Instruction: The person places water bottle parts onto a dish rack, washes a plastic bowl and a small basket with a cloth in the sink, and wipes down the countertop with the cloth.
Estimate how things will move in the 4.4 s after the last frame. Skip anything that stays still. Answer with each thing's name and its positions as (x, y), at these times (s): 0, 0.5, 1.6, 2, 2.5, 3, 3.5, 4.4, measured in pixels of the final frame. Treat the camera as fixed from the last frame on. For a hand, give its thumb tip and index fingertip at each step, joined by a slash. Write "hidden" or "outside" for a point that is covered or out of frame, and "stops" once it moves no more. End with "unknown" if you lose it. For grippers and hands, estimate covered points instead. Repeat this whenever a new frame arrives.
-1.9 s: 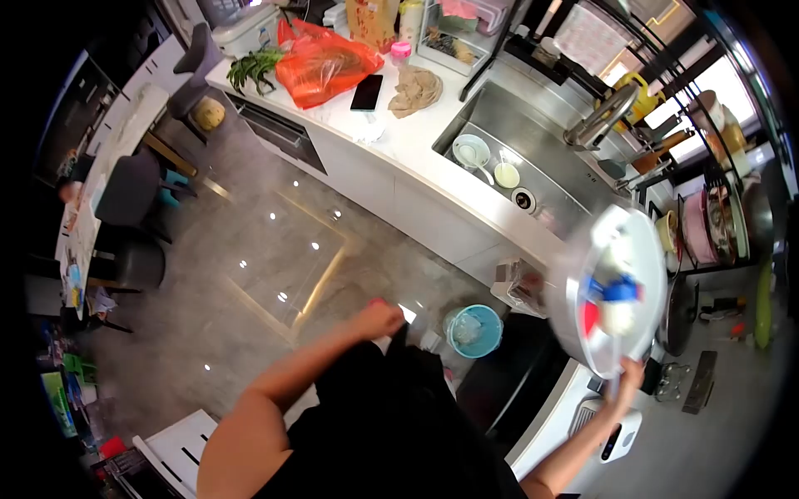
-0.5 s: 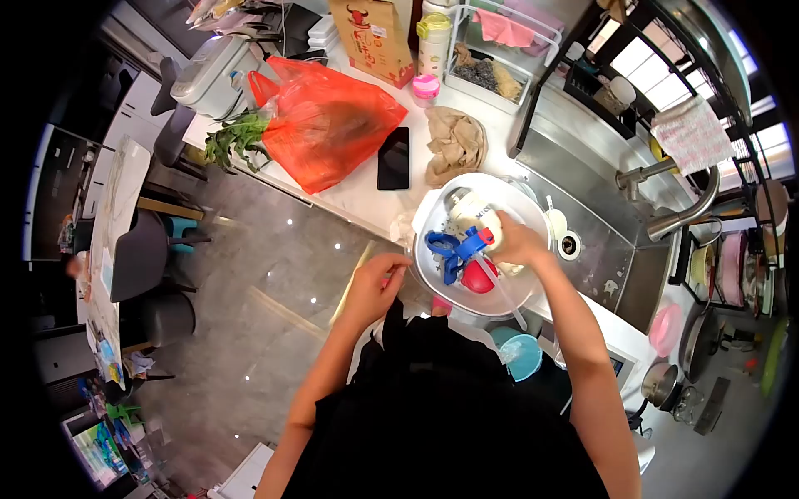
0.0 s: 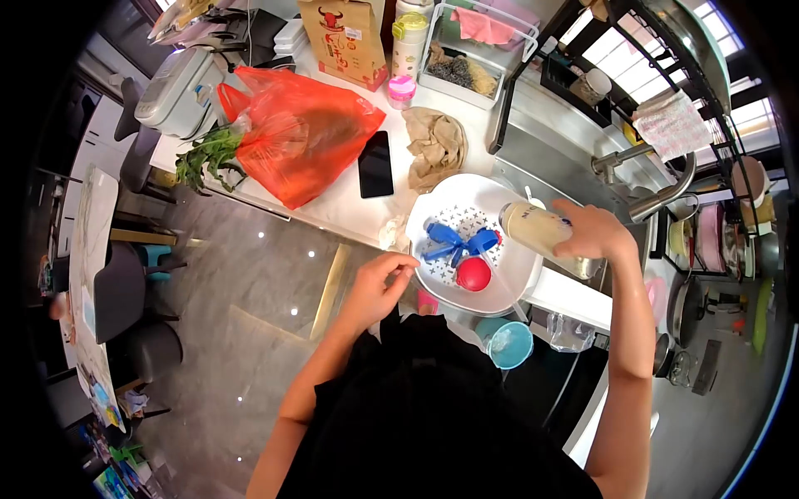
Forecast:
cream thermos bottle: (547, 237) (467, 240) (414, 228) (470, 221) (471, 241) (457, 211) (443, 255) (491, 257)
blue bottle lid with straw: (459, 243) (459, 243) (562, 177) (616, 225) (615, 236) (618, 242) (574, 220) (559, 206)
left hand: (406, 268)/(412, 262) (461, 226)/(473, 219) (421, 260)/(414, 202) (491, 253)/(482, 191) (491, 267)/(488, 202) (481, 249)/(471, 199) (472, 243)/(452, 222) (549, 273)/(545, 160)
right hand: (558, 251)/(555, 206) (511, 269)/(517, 220) (571, 199)/(579, 193) (615, 242)/(625, 232) (612, 254)/(623, 242) (615, 261)/(627, 250) (585, 242)/(596, 240) (573, 239)/(583, 235)

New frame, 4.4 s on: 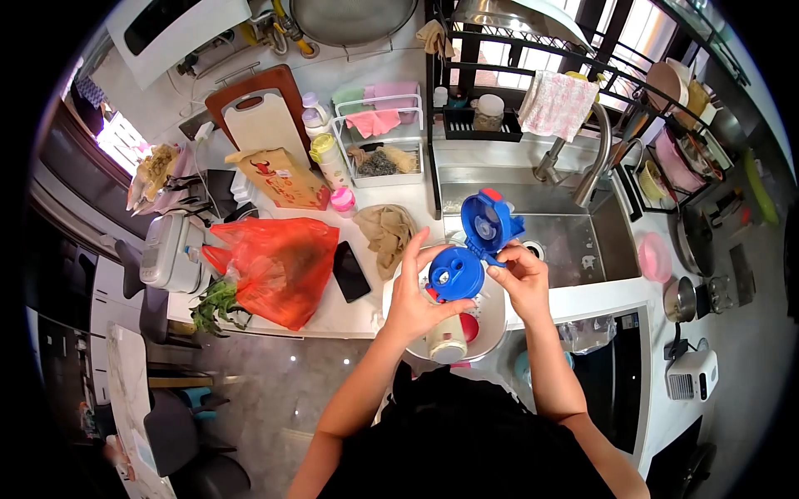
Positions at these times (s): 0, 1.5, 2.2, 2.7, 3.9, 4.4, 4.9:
white colander with clear basin: (449, 309) (449, 309) (449, 309) (449, 309) (454, 300) (454, 299) (481, 292)
cream thermos bottle: (446, 334) (446, 334) (446, 334) (446, 334) (446, 334) (503, 282) (760, 152)
blue bottle lid with straw: (473, 249) (464, 248) (484, 271) (666, 58) (596, 48) stops
left hand: (473, 310)/(426, 230) (459, 280)/(422, 222) (476, 310)/(450, 252) (431, 297)/(415, 268) (444, 302)/(421, 290) (468, 301)/(471, 296) (501, 299)/(499, 278)
right hand: (488, 272)/(495, 264) (469, 280)/(470, 217) (481, 310)/(503, 238) (672, 38)/(663, 73) (694, 88)/(681, 74) (507, 344)/(496, 306) (746, 195)/(775, 186)

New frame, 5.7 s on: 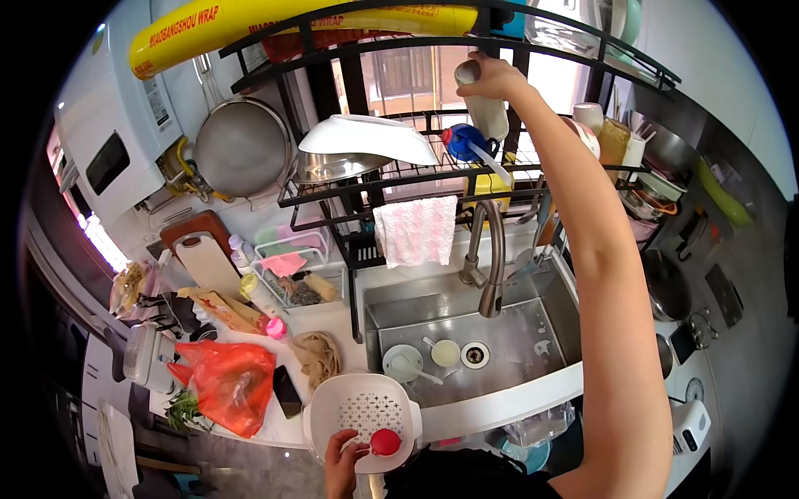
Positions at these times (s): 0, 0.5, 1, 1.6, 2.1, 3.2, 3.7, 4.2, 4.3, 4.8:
white colander with clear basin: (362, 422) (359, 421) (367, 422) (363, 422) (366, 418) (337, 414) (337, 416) (339, 404) (344, 400) (354, 410)
cream thermos bottle: (482, 102) (455, 104) (454, 107) stops
red bottle cap: (385, 442) (385, 442) (385, 442) (376, 448) (372, 396) (416, 107) (442, 127) (540, 113) (537, 136) (527, 172)
left hand: (354, 445)/(351, 433) (352, 450)/(349, 435) (324, 451)/(311, 445) (332, 453)/(331, 443) (328, 452)/(327, 445) (326, 462)/(323, 454) (326, 458)/(324, 450) (329, 457)/(328, 449) (329, 458)/(328, 450) (329, 463)/(318, 442)
right hand: (462, 92)/(470, 55) (427, 108)/(426, 71) (415, 254)/(393, 185) (382, 453)/(365, 439) (373, 409)/(361, 377) (416, 123)/(424, 93) (462, 138)/(449, 121) (538, 133)/(537, 100) (527, 146)/(526, 123) (513, 167)/(510, 160)

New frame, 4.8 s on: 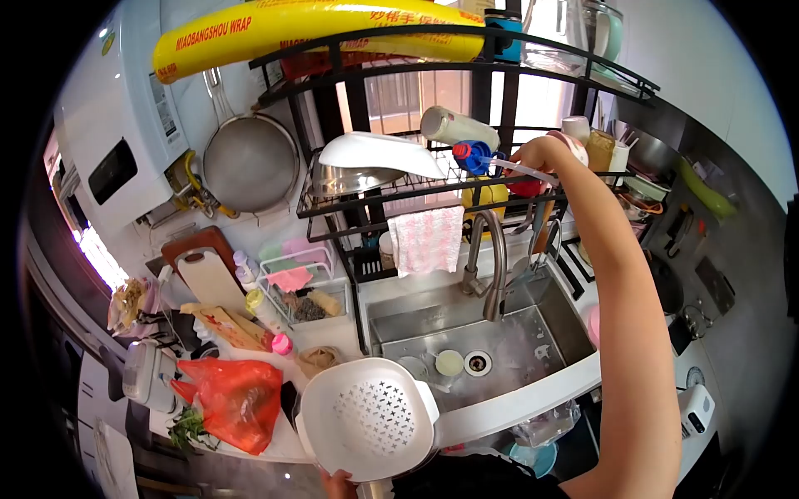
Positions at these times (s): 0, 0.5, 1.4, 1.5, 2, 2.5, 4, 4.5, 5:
white colander with clear basin: (367, 419) (367, 422) (369, 415) (383, 397) (460, 373) (398, 362) (326, 382) stops
beige cloth: (318, 359) (318, 359) (318, 359) (318, 359) (318, 359) (318, 359) (630, 273) (606, 274) (606, 274)
left hand: (347, 472)/(334, 453) (347, 479)/(334, 457) (343, 470)/(313, 441) (345, 460)/(315, 428) (387, 420)/(372, 410) (351, 416)/(314, 399) (311, 421)/(316, 425) (371, 497)/(368, 495) (415, 428)/(416, 427)
right hand: (512, 178)/(508, 173) (511, 180)/(516, 177) (419, 407)/(425, 381) (432, 390)/(436, 369) (499, 379)/(505, 357) (441, 335)/(442, 310) (646, 261)/(647, 257) (617, 337)/(628, 341) (601, 344)/(614, 332)

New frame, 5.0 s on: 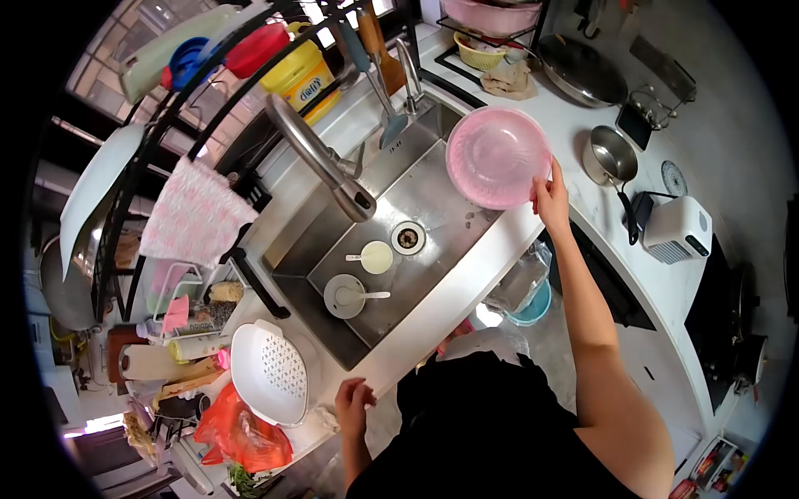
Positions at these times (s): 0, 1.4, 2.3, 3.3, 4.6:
beige cloth: (508, 79) (508, 88) (504, 161) (480, 165) (510, 156)
pink plastic bowl: (499, 157) (436, 172) (461, 181) (466, 214) (451, 171)
left hand: (362, 386)/(364, 381) (411, 170)/(404, 165) (420, 203)/(401, 164) (448, 173)/(448, 159) (422, 152)/(418, 107)
right hand: (537, 178)/(550, 155) (509, 92)/(504, 95) (496, 148)/(506, 133) (488, 182)/(481, 157) (500, 166)/(513, 146)

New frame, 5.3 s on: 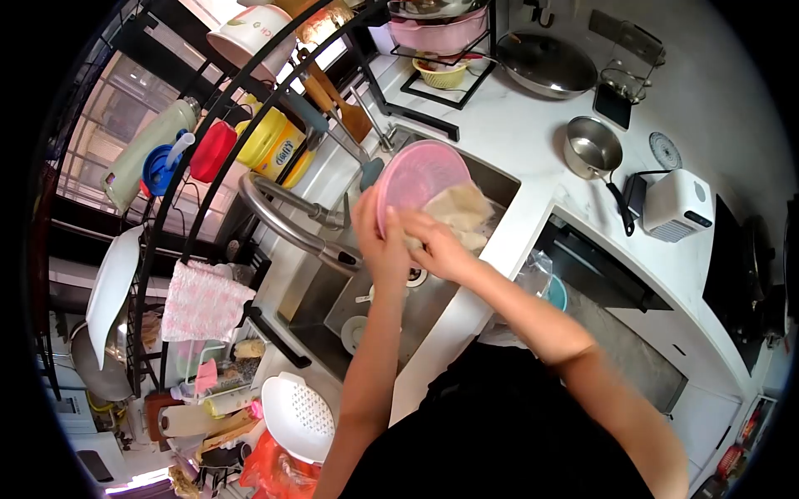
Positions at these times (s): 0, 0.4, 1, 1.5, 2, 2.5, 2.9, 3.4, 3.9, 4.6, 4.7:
beige cloth: (458, 217) (476, 198) (442, 233) (464, 223) (501, 230) (526, 167) stops
pink plastic bowl: (424, 196) (438, 206) (416, 192) (419, 217) (461, 234) (436, 222) (421, 253) (405, 269) (387, 283) (397, 258) (399, 256)
left hand: (388, 207)/(378, 190) (392, 218)/(380, 197) (437, 227)/(446, 208) (443, 229)/(447, 207) (447, 241)/(422, 219) (431, 232)/(420, 216) (408, 272)/(388, 261) (378, 288)/(375, 285) (363, 299)/(357, 297) (382, 267)/(371, 264) (384, 264)/(373, 258)
right hand: (408, 237)/(406, 215) (425, 200)/(417, 180) (458, 261)/(450, 237) (463, 194)/(449, 201) (506, 192)/(493, 183) (519, 123)/(527, 116) (392, 190)/(388, 190) (367, 251)/(359, 242) (417, 283)/(410, 273) (361, 204)/(348, 187) (305, 171)/(294, 158)

